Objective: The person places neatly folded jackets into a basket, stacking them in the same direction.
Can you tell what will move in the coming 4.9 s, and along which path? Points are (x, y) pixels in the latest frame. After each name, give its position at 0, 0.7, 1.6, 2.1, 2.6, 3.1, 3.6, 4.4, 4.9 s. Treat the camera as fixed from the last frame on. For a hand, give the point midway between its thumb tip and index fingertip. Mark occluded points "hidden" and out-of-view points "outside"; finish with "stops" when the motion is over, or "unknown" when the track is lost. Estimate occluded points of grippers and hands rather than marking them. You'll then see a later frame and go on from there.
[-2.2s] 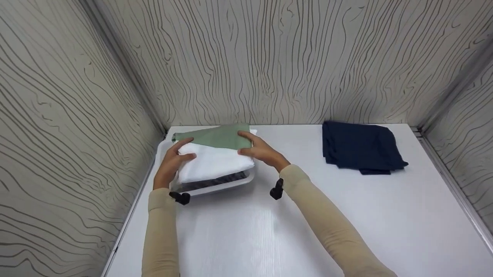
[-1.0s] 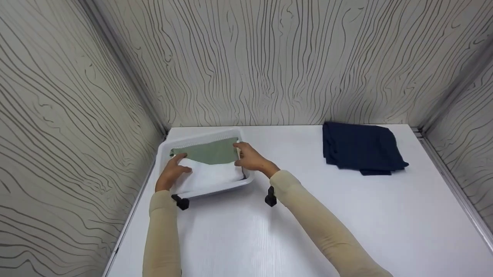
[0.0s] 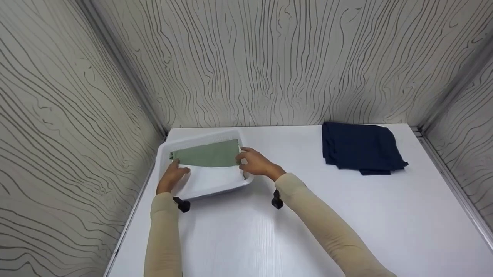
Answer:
folded navy jacket: (361, 148) (361, 148) (361, 148) (361, 148) (361, 148) (360, 147) (356, 148) (338, 153) (314, 161)
left hand: (189, 170) (209, 155) (266, 155) (293, 157) (311, 160) (316, 162) (310, 162) (299, 166) (287, 169)
right hand: (244, 170) (263, 158) (310, 155) (342, 153) (374, 153) (395, 158) (391, 167) (374, 172) (351, 177)

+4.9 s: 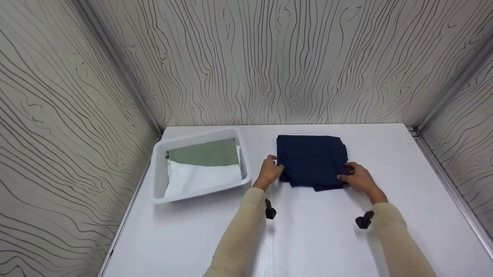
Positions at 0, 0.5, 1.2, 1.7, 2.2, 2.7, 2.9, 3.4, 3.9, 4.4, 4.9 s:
folded navy jacket: (312, 161) (302, 164) (300, 170) (298, 173) (299, 172) (297, 174) (296, 176) (297, 176) (298, 170) (302, 163) (302, 155)
left hand: (285, 168) (283, 168) (284, 175) (281, 177) (276, 170) (284, 172) (282, 174) (283, 175) (283, 168) (285, 161) (283, 153)
right hand: (348, 176) (340, 172) (335, 177) (332, 178) (334, 175) (324, 173) (324, 173) (323, 175) (325, 167) (330, 160) (333, 152)

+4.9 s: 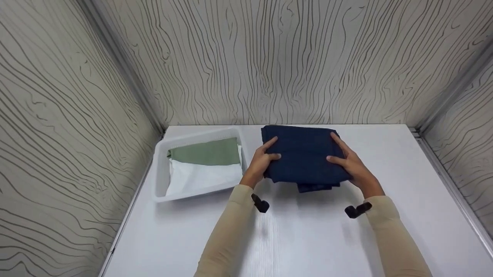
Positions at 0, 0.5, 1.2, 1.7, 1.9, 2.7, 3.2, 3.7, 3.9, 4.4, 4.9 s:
folded navy jacket: (303, 155) (298, 150) (284, 148) (273, 147) (268, 147) (247, 146) (235, 146) (225, 149) (221, 149) (214, 151) (210, 154)
left hand: (285, 153) (279, 148) (263, 147) (250, 145) (245, 145) (226, 146) (215, 147) (204, 150) (200, 151) (193, 152) (190, 156)
right hand: (335, 152) (330, 147) (317, 141) (306, 138) (300, 138) unknown

